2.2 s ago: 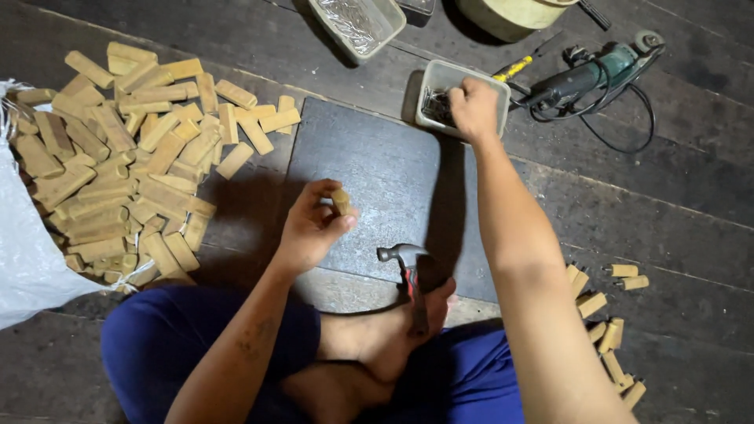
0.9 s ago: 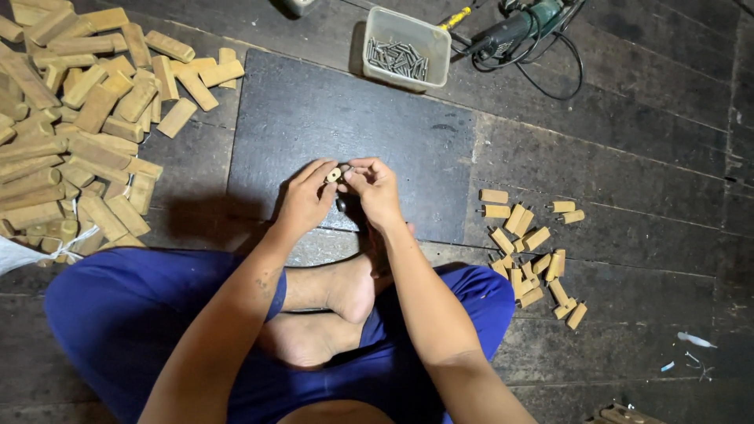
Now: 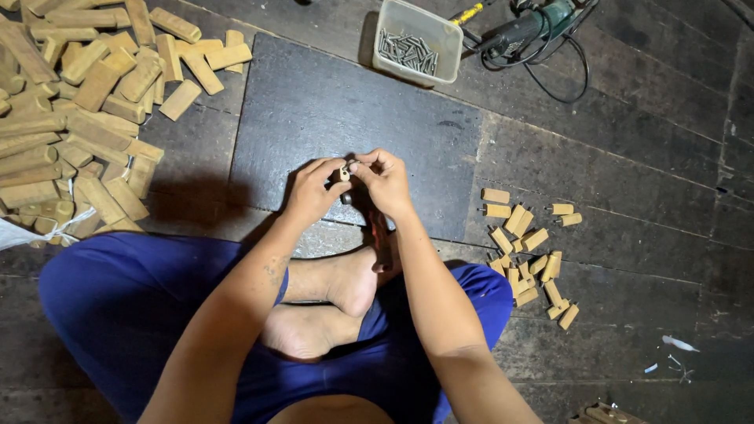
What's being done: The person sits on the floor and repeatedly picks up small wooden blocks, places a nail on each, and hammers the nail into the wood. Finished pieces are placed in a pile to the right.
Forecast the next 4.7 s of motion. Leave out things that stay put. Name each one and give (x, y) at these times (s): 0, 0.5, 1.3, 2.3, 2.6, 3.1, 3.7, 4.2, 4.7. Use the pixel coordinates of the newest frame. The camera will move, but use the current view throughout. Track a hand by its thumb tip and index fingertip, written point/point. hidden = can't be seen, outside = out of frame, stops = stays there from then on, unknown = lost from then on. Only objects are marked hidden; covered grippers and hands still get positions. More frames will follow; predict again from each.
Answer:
claw hammer with red and black handle: (376, 225) (376, 225) (376, 225) (391, 192) (386, 192) (379, 199) (389, 196) (390, 196) (376, 198)
right hand: (351, 165)/(357, 158) (352, 172)/(354, 166) (345, 174)/(344, 172) (371, 216)/(394, 183) (373, 216)/(390, 184) (367, 221)/(380, 197) (374, 218)/(390, 204) (370, 220)/(387, 205) (368, 227)/(376, 200)

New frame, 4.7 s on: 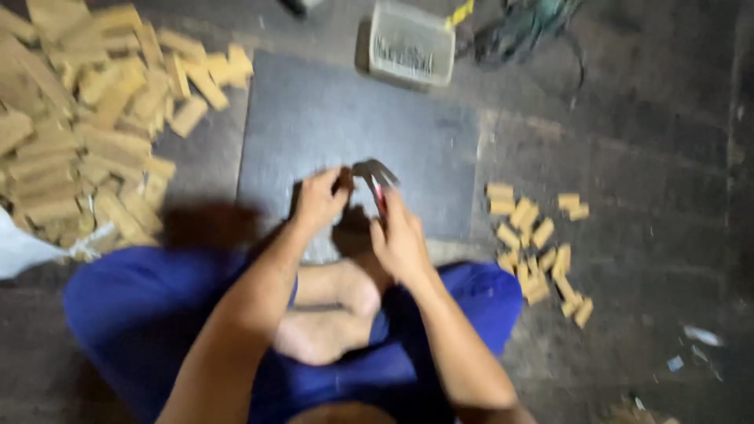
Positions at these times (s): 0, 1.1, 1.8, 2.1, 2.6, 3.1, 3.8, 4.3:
claw hammer with red and black handle: (379, 194) (392, 197) (362, 214) stops
small wooden block: (345, 179) (347, 176) (405, 217) (557, 260) hidden hidden hidden hidden
small wooden block: hidden hidden hidden hidden hidden hidden (276, 148) (327, 168)
small wooden block: hidden hidden hidden hidden hidden (214, 180) (179, 185) (179, 185)
left hand: (348, 186)/(349, 178) (350, 180)/(348, 171) (395, 221)/(394, 197) (190, 183)/(184, 181) (158, 192)/(159, 174) (186, 157)/(186, 153) (267, 159)/(255, 126) (338, 175)/(321, 149)
right hand: (373, 222)/(379, 195) (380, 216)/(393, 192) (402, 232)/(403, 201) (541, 269)/(559, 245) (461, 108)/(473, 81) (393, 57)/(396, 53) (414, 70)/(420, 48) (409, 217)/(413, 208)

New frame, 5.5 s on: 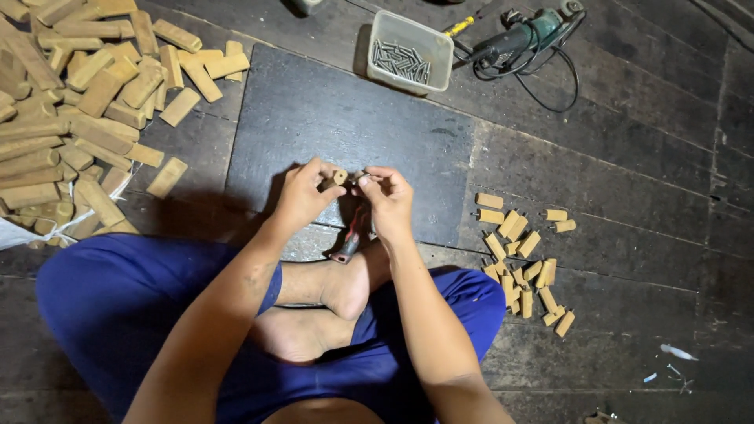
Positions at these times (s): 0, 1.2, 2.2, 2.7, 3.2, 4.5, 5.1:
claw hammer with red and black handle: (357, 221) (357, 221) (357, 221) (349, 221) (373, 214) (387, 208) (366, 202)
metal nail: (359, 177) hidden hidden (339, 180) (340, 181) (342, 181) hidden
right hand: (360, 179)/(367, 169) (341, 172)/(343, 177) (334, 181)/(343, 182) (342, 223)/(359, 212) (361, 233)/(368, 223) (376, 235)/(388, 193) (362, 229)/(366, 184)

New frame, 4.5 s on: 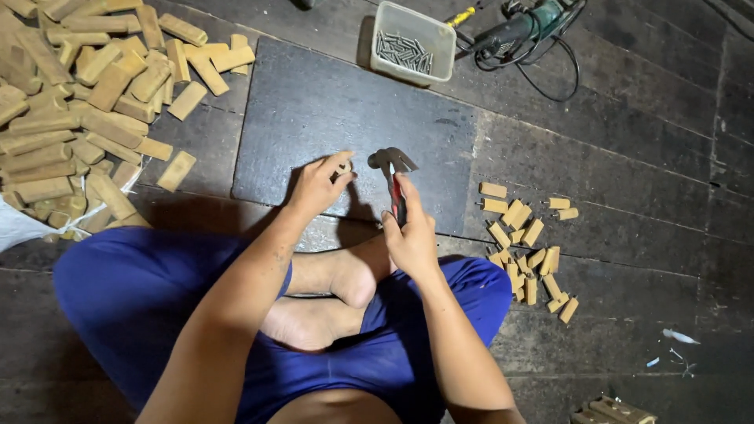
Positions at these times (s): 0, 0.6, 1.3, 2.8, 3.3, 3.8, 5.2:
claw hammer with red and black handle: (396, 188) (376, 182) (371, 185) (388, 191) (398, 178) (390, 176) (365, 200)
small wooden block: (345, 170) (344, 173) (344, 173) (338, 171) (340, 171) (337, 168) (555, 256)
small wooden block: (177, 171) (177, 171) (177, 171) (177, 171) (177, 171) (177, 171) (163, 147)
left hand: (348, 175)/(350, 157) (342, 175)/(349, 168) (349, 174)/(345, 173) (350, 172)/(345, 165) (344, 176)/(340, 178) (337, 175)/(338, 175) (184, 166)/(187, 155)
right hand: (385, 216)/(396, 174) (372, 210)/(375, 165) (369, 215)/(370, 182) (380, 210)/(382, 200) (387, 202)/(394, 173) (381, 206)/(389, 187) (549, 263)/(558, 254)

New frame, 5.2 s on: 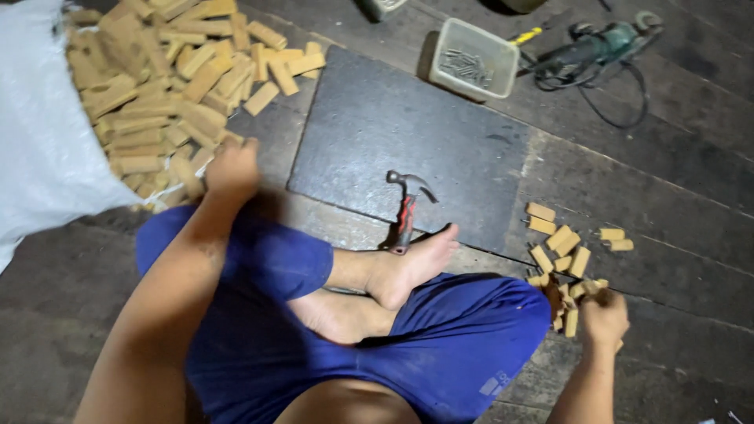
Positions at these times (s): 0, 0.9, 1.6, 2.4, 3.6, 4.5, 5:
small wooden block: (232, 141) (489, 226) hidden hidden hidden hidden hidden
metal nail: hidden hidden hidden hidden (443, 130) (398, 166) (396, 167)
left hand: (246, 160)/(250, 150) (410, 213)/(410, 190) (202, 134)/(194, 131) (398, 178)/(397, 161) (397, 179)/(391, 159) (386, 182)/(389, 163) (380, 182)/(386, 162)
right hand: (590, 297)/(600, 290) (499, 208)/(498, 218) (535, 147)/(553, 132) (464, 82)/(468, 65) (443, 131)/(444, 124) (400, 167)/(406, 165) (396, 170)/(395, 173)

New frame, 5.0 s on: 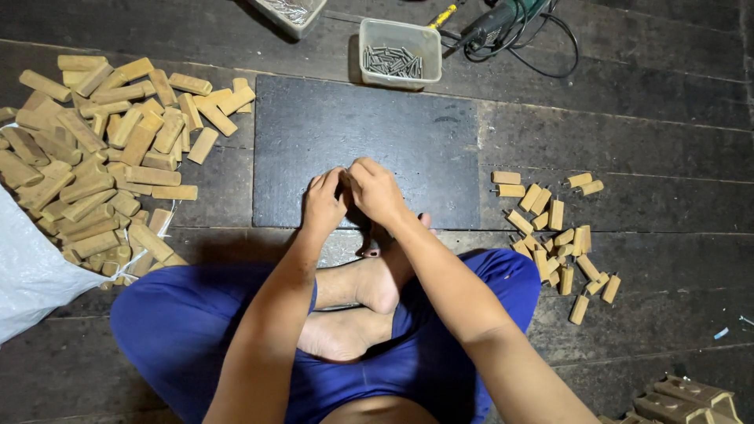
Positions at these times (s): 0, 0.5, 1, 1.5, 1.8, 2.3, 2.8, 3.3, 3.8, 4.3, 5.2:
claw hammer with red and black handle: (371, 233) (371, 233) (371, 233) (391, 202) (382, 191) (384, 184) (378, 189) (410, 191) (400, 177) (399, 185) (387, 241)
small wooden block: (343, 184) (343, 183) (349, 184) (348, 180) (346, 182) (345, 178) (347, 184) (349, 182) (346, 180) (348, 184) (403, 205)
metal nail: (352, 174) (350, 176) (349, 178) (352, 175) (350, 177) (348, 172) (348, 173) (348, 174) (348, 175) (360, 183) (388, 200)
left hand: (344, 191)/(343, 171) (345, 186)/(346, 172) (349, 181)/(346, 181) (352, 179)/(350, 177) (350, 182)/(351, 178) (362, 188)/(349, 180) (347, 191)/(344, 185) (345, 190)/(345, 185) (345, 187)/(345, 183) (347, 189)/(346, 184) (394, 210)/(387, 180)
right hand: (353, 177)/(353, 180) (348, 176)/(350, 173) (344, 190)/(367, 177) (371, 222)/(378, 202) (377, 214)/(387, 176) (380, 210)/(383, 165) (373, 215)/(374, 170) (392, 205)/(412, 183) (387, 201)/(398, 189) (387, 207)/(397, 196) (395, 217)/(400, 181)

